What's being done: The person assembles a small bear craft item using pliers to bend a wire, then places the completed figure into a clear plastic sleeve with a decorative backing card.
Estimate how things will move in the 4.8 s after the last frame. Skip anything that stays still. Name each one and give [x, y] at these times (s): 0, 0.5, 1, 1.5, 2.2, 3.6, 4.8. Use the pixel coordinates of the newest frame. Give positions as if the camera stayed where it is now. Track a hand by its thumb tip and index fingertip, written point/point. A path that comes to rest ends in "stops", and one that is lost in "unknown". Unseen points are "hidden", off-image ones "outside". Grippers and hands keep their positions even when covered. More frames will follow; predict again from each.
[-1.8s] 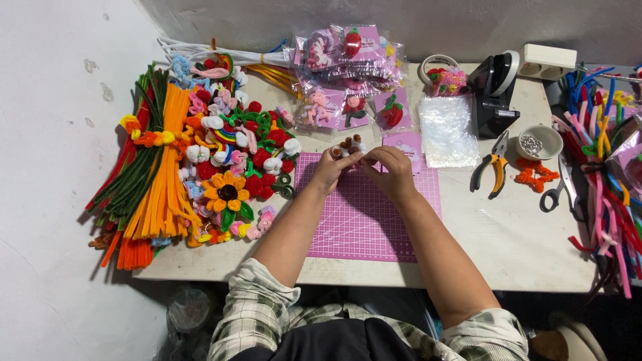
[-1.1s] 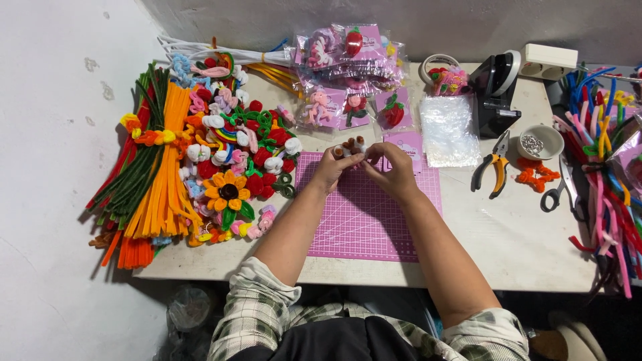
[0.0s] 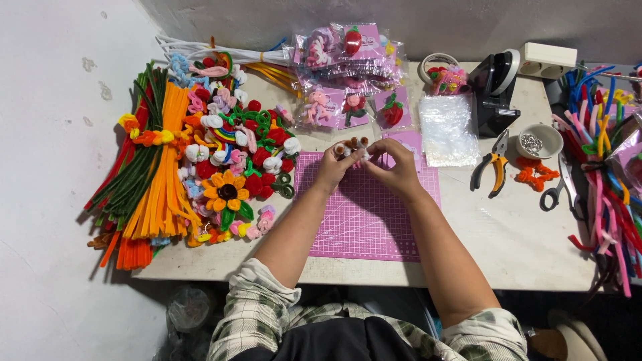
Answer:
white and brown pipe-cleaner bear keychain: [353, 150] [359, 156] [360, 158] [360, 158] [360, 159] [367, 149] [369, 143]
right hand: [360, 161]/[367, 150] [367, 150]/[370, 146] [369, 153]/[372, 151] [368, 151]/[371, 155] [369, 150]/[372, 155] [378, 149]/[379, 142] [375, 148]/[376, 146]

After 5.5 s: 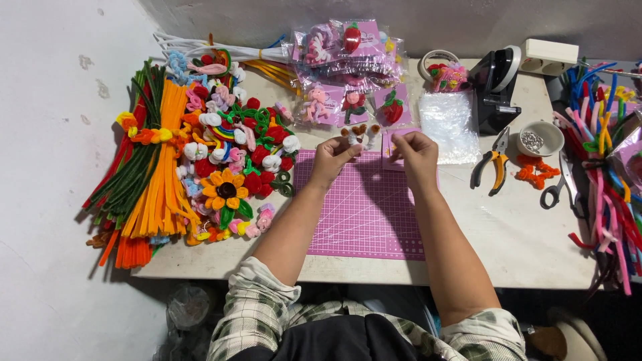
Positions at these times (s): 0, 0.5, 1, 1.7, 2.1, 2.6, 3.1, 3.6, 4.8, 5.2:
white and brown pipe-cleaner bear keychain: [360, 138] [369, 146] [362, 142] [366, 147] [370, 140] [362, 154] [360, 160] [363, 147] [378, 141] [375, 140]
left hand: [362, 147]/[357, 142] [367, 151]/[361, 136] [362, 148]/[357, 145] [360, 147]/[355, 149] [343, 132]/[351, 132] [357, 141]/[355, 142] [360, 144]/[359, 146] [335, 129]/[347, 127] [372, 164]/[365, 141] [372, 157]/[366, 155]
right hand: [391, 136]/[393, 143] [373, 157]/[367, 150] [377, 142]/[380, 149] [373, 151]/[377, 148] [378, 145]/[380, 143] [368, 156]/[370, 152] [361, 160]/[364, 156] [372, 151]/[375, 146] [383, 141]/[386, 140] [379, 142]/[382, 140]

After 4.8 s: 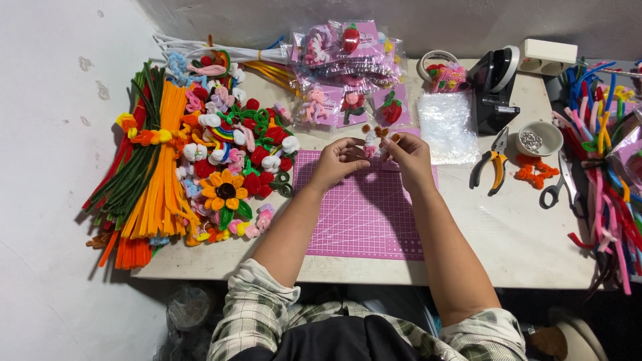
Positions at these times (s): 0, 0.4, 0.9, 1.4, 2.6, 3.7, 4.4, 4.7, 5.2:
white and brown pipe-cleaner bear keychain: [377, 141] [374, 141] [374, 141] [373, 142] [364, 165] [362, 151] [361, 149] [363, 151] [367, 153]
left hand: [371, 165]/[365, 142] [371, 157]/[365, 156] [370, 157]/[364, 154] [368, 161]/[364, 150] [364, 153]/[361, 150] [357, 150]/[355, 135] [361, 149]/[358, 138] [366, 154]/[360, 145] [361, 148]/[359, 148]
right hand: [383, 142]/[385, 140] [378, 142]/[381, 141] [381, 141]/[384, 141] [378, 143]/[382, 141] [392, 136]/[391, 144] [366, 150]/[377, 149] [368, 148]/[374, 148] [364, 152]/[366, 148] [384, 140]/[386, 142]

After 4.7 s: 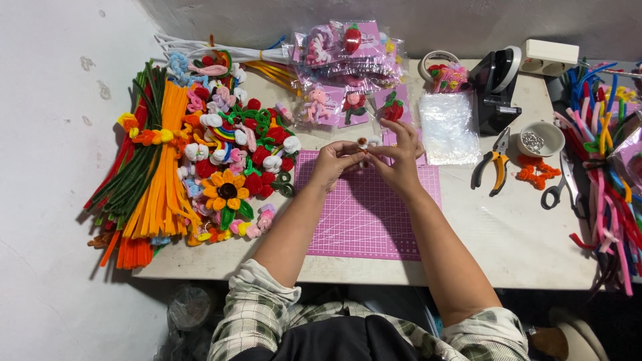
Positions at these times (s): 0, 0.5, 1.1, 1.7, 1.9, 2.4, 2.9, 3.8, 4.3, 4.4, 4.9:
white and brown pipe-cleaner bear keychain: [364, 151] [368, 154] [364, 159] [371, 179] [370, 193] [361, 209] stops
clear plastic sleeve: [449, 128] [449, 128] [449, 128] [449, 128] [449, 128] [448, 126] [408, 142] [367, 148] [363, 150] [361, 149] [339, 137]
left hand: [367, 155]/[361, 146] [362, 149]/[360, 148] [362, 149]/[362, 150] [370, 172]/[370, 169] [370, 187]/[368, 184] [363, 185]/[362, 177] [347, 144]/[348, 136] [347, 153]/[357, 132] [343, 145]/[342, 139] [343, 145]/[341, 138] [334, 139]/[333, 132]
right hand: [365, 152]/[368, 148] [386, 141]/[387, 142] [416, 130]/[419, 119] [398, 152]/[406, 140] [404, 141]/[411, 133] [431, 142]/[440, 138] [425, 127]/[425, 128] [388, 136]/[401, 116] [381, 139]/[389, 138] [383, 142]/[389, 142] [394, 160]/[402, 150]

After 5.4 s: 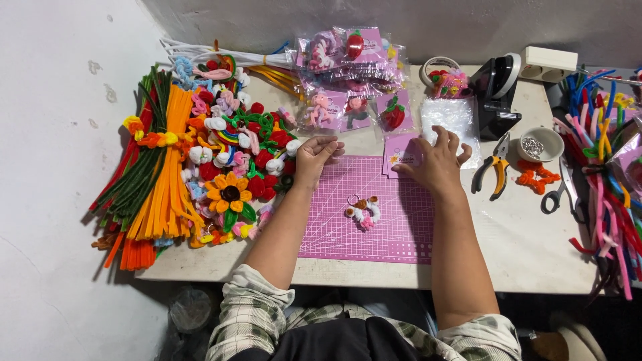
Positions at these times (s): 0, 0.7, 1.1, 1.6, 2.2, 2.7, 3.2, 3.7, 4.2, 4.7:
pink printed backing card: [405, 151] [409, 152] [411, 137] [408, 144] [410, 141] [412, 145] [384, 158] [383, 159] [374, 149] [375, 153]
clear plastic sleeve: [341, 141] [340, 142] [340, 143] [339, 143] [339, 143] [342, 171] [350, 182] [349, 181] [344, 173] [345, 175]
left hand: [336, 142]/[335, 137] [338, 143]/[336, 138] [336, 142]/[334, 137] [336, 141]/[333, 136] [335, 141]/[333, 136] [349, 153]/[348, 149] [356, 165]/[358, 155] [354, 162]/[356, 153] [349, 155]/[351, 146] [353, 156]/[353, 149]
right hand: [396, 169]/[415, 143] [401, 165]/[425, 139] [430, 133]/[439, 129] [427, 138]/[420, 130] [398, 147]/[423, 137] [419, 132]/[431, 131] [370, 157]/[396, 127] [410, 142]/[405, 126] [396, 144]/[400, 128] [393, 147]/[391, 132]

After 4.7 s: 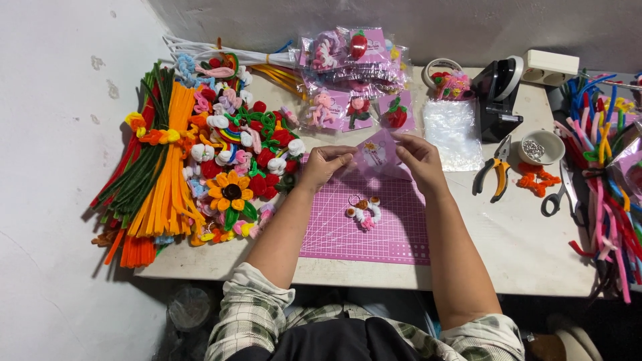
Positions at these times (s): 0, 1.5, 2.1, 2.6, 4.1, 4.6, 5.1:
white and brown pipe-cleaner bear keychain: [365, 213] [365, 213] [365, 213] [365, 213] [414, 134] [394, 147] [382, 156]
pink printed backing card: [377, 153] [389, 152] [368, 156] [357, 162] [343, 149] [344, 149] [354, 157]
clear plastic sleeve: [347, 174] [339, 164] [350, 166] [355, 164] [344, 150] [346, 150] [357, 158]
left hand: [355, 156]/[355, 149] [349, 149]/[346, 142] [358, 159]/[355, 151] [358, 162]/[354, 154] [342, 146]/[339, 141] [344, 145]/[340, 141] [353, 156]/[348, 152]
right hand: [395, 147]/[393, 133] [393, 148]/[404, 144] [379, 157]/[387, 155] [372, 162]/[372, 153] [411, 141]/[421, 132] [394, 150]/[401, 141] [390, 159]/[393, 145]

